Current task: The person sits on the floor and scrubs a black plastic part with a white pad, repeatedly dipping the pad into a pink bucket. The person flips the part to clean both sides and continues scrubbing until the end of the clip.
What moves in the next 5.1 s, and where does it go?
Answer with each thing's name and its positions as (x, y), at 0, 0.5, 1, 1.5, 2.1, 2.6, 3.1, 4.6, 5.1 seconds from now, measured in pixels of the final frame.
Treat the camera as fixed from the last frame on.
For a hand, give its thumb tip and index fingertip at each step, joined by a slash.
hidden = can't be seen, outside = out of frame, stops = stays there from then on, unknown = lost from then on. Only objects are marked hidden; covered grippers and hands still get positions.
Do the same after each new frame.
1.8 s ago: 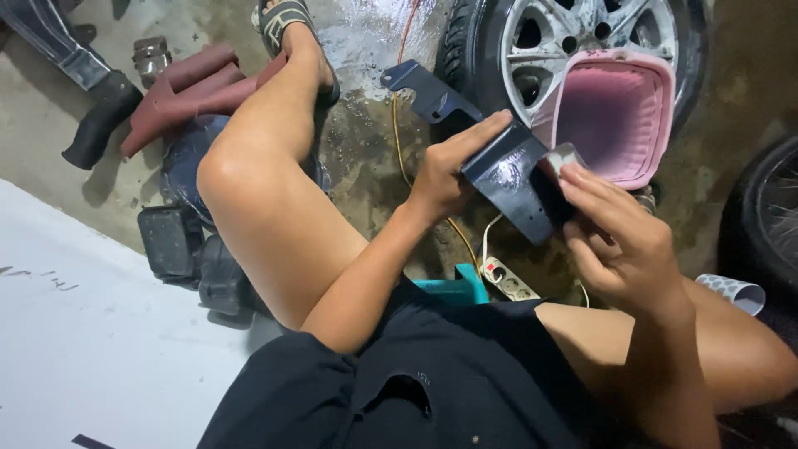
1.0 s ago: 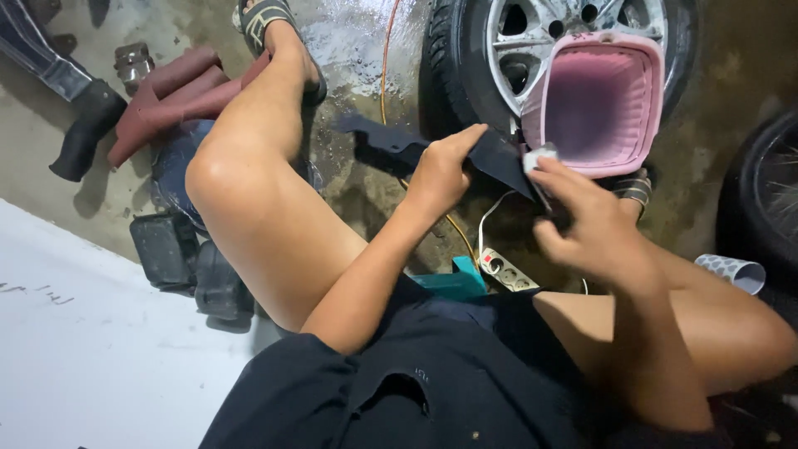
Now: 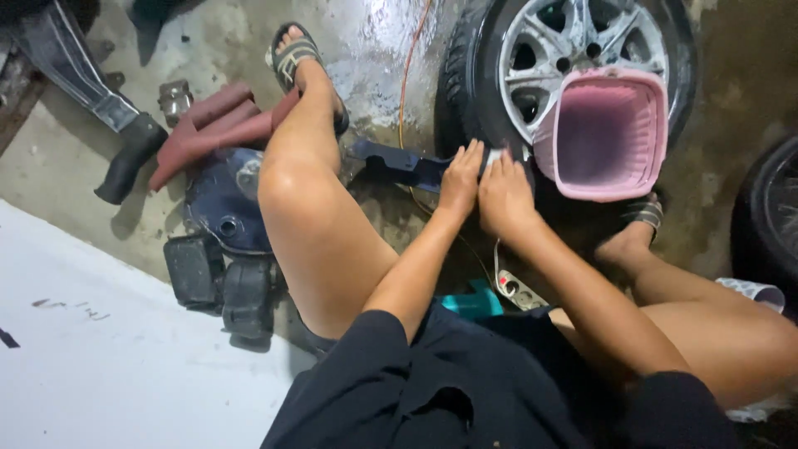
black plastic part: (430, 171) (432, 169) (432, 167) (430, 166) (427, 166) (428, 157) (430, 166) (514, 145) (514, 152)
white and red sanding pad: (496, 158) (498, 158) (501, 157) (498, 156) (498, 154) (504, 158) (505, 161) (609, 146) (600, 154)
left hand: (486, 165)/(481, 142) (483, 166)/(482, 142) (480, 165)/(484, 141) (478, 162)/(483, 139) (474, 162)/(483, 138) (479, 161)/(488, 137) (479, 162)/(486, 139) (521, 152)/(533, 110) (520, 155)/(535, 115)
right hand: (489, 190)/(491, 162) (492, 182)/(491, 162) (492, 179)/(492, 161) (490, 181)/(490, 163) (492, 183)/(491, 158) (494, 193)/(495, 160) (498, 207)/(494, 174) (606, 204)/(594, 166) (609, 208)/(592, 174)

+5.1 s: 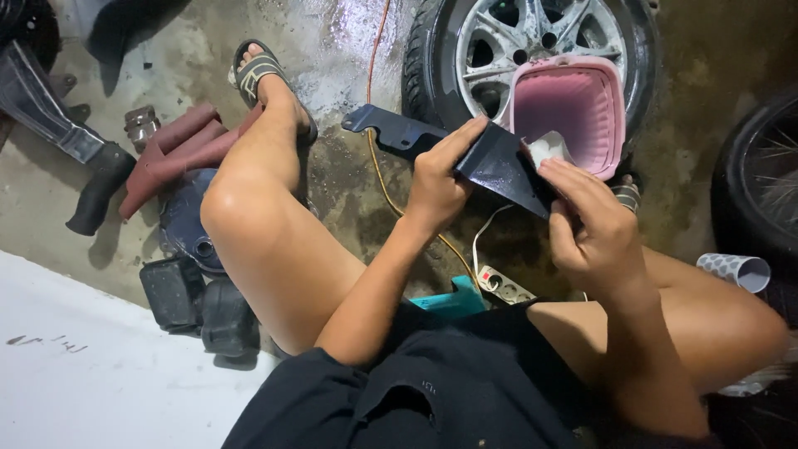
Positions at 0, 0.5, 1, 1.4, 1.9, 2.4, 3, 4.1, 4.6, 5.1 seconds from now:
black plastic part: (471, 156) (465, 160) (404, 174) (404, 166) (412, 163) (410, 180) (408, 154) stops
white and red sanding pad: (547, 152) (537, 165) (495, 163) (482, 158) (487, 158) (477, 169) (489, 147) (487, 155) (487, 160) (481, 164)
left hand: (478, 158)/(486, 118) (464, 168)/(483, 130) (439, 171)/(461, 144) (444, 169)/(460, 140) (467, 170)/(470, 141) (463, 177)/(463, 151) (471, 156)/(470, 132) (463, 163)/(469, 138) stops
right hand: (563, 205)/(541, 172) (546, 216)/(542, 195) (496, 185)/(491, 172) (473, 185)/(467, 177) (479, 194)/(477, 180) (469, 217)/(469, 195) (473, 200)/(479, 161) (479, 197)/(476, 169) (477, 198)/(475, 172) (471, 202)/(469, 177)

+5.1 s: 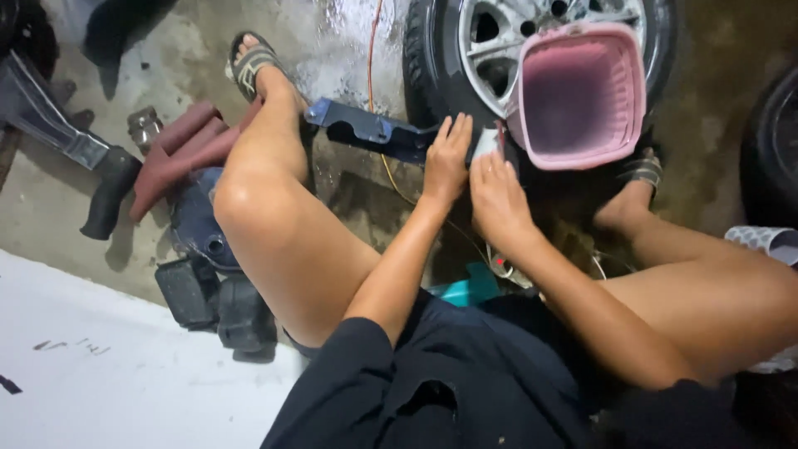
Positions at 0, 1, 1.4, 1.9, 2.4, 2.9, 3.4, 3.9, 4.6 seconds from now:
black plastic part: (405, 140) (409, 137) (410, 141) (410, 138) (404, 142) (445, 118) (475, 128) (494, 149) (497, 156)
white and red sanding pad: (487, 145) (493, 136) (489, 137) (491, 137) (488, 126) (512, 117) (546, 124) (627, 117) (624, 115)
left hand: (471, 149)/(471, 117) (472, 143)/(476, 113) (474, 147)/(473, 117) (468, 147)/(474, 116) (457, 144)/(467, 113) (464, 116)/(470, 79) (493, 126)/(498, 92) (511, 149)/(501, 86) (501, 136)/(488, 71)
right hand: (479, 185)/(476, 159) (485, 174)/(482, 151) (483, 179)/(479, 153) (482, 185)/(477, 154) (488, 184)/(474, 139) (513, 155)/(513, 146) (548, 167)/(553, 165) (675, 144)/(675, 135) (669, 137)/(669, 129)

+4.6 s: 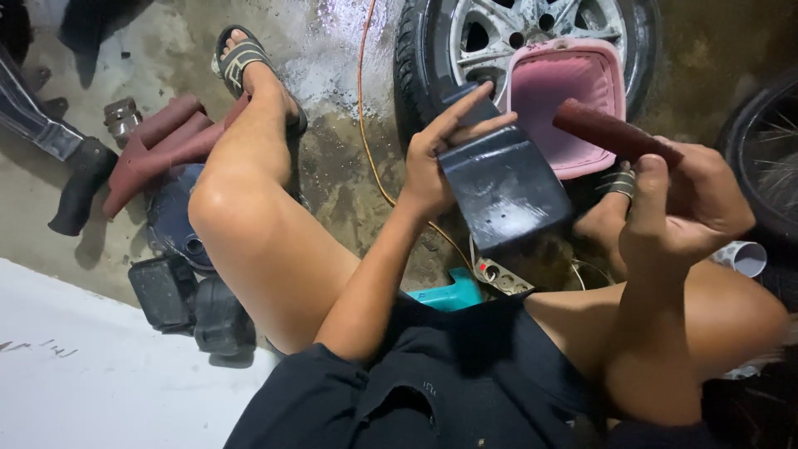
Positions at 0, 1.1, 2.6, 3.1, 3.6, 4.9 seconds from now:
black plastic part: (493, 168) (399, 139) (420, 169) (422, 186) (424, 159) (399, 62)
white and red sanding pad: (614, 135) (530, 167) (545, 229) (521, 285) (470, 256) (422, 122)
left hand: (496, 150)/(485, 86) (348, 140)/(350, 98) (387, 120)/(386, 95) (413, 118)/(410, 96) (402, 112)/(395, 92) (431, 95)/(420, 66)
right hand: (655, 157)/(654, 149) (547, 161)/(546, 152) (533, 205)/(540, 213) (505, 258)/(511, 261) (464, 254)/(469, 247) (399, 159)/(403, 159)

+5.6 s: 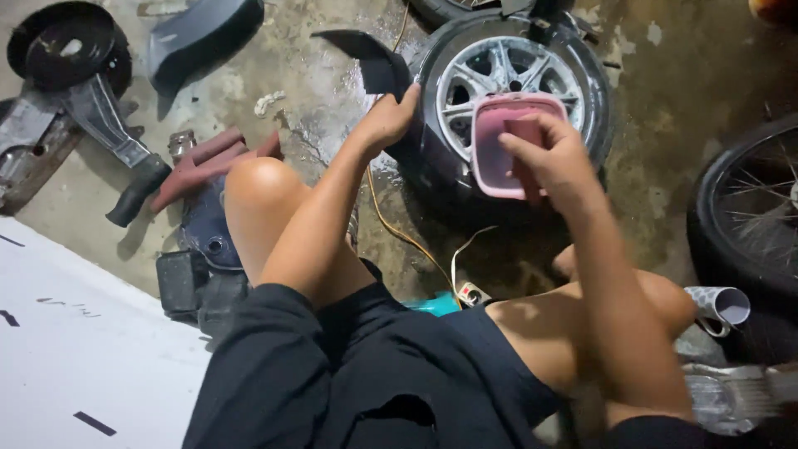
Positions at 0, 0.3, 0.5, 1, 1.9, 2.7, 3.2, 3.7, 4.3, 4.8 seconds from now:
black plastic part: (393, 90) (414, 108) (432, 104) (455, 100) (460, 102) (468, 110) (460, 92) stops
white and red sanding pad: (526, 150) (518, 163) (490, 167) (476, 144) (470, 160) (485, 154) (477, 144) (478, 146) (481, 142) (483, 141)
left hand: (415, 86)/(401, 110) (418, 97)/(406, 114) (450, 93)/(427, 130) (477, 108)/(452, 139) (482, 110)/(453, 146) (487, 125)/(456, 152) (481, 110)/(448, 136) (490, 109)/(458, 133) stops
right hand: (501, 142)/(508, 135) (504, 164)/(497, 143) (486, 171)/(466, 163) (471, 165)/(471, 155) (463, 180)/(468, 180) (477, 180)/(481, 172) (467, 171)/(471, 167) (459, 176)/(458, 165) (470, 160)/(484, 162) (468, 160)/(486, 167)

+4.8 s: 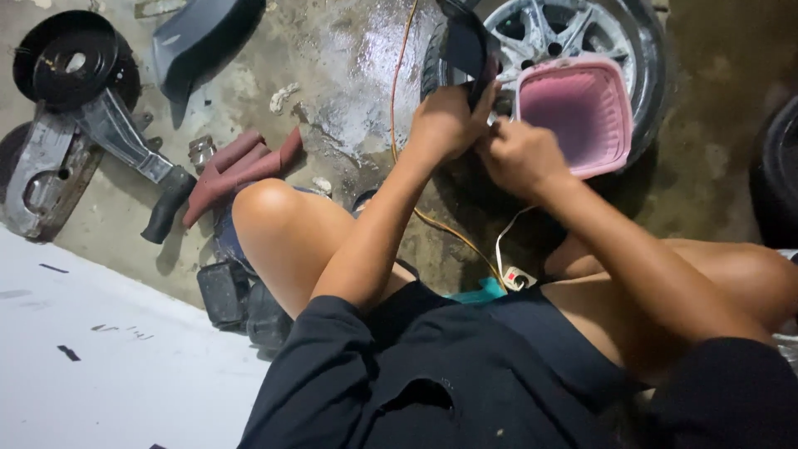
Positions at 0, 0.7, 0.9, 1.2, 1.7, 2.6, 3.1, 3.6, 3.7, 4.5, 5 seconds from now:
black plastic part: (471, 72) (469, 67) (467, 66) (466, 68) (458, 64) (462, 63) (460, 65) (458, 65) (458, 63) (440, 141) (442, 156)
white and red sanding pad: (494, 122) hidden hidden hidden hidden hidden hidden hidden hidden (533, 119) (542, 145)
left hand: (497, 86)/(469, 122) (504, 84)/(478, 123) (505, 79)/(485, 127) (499, 97)/(501, 80) (495, 72)/(484, 114) (499, 76)/(480, 121) (496, 88)/(497, 81) (497, 74)/(480, 119) (496, 75)/(478, 115) (378, 50)/(398, 82) (384, 63)/(414, 90)
right hand: (479, 144)/(499, 150) (498, 145)/(496, 138) (499, 144)/(499, 136) (497, 141)/(498, 139) (493, 142)/(492, 136) (491, 143)/(490, 133) (494, 140)/(494, 128) (491, 145)/(489, 140) (488, 151)/(488, 152) (526, 129)/(506, 103) (533, 162)/(511, 140)

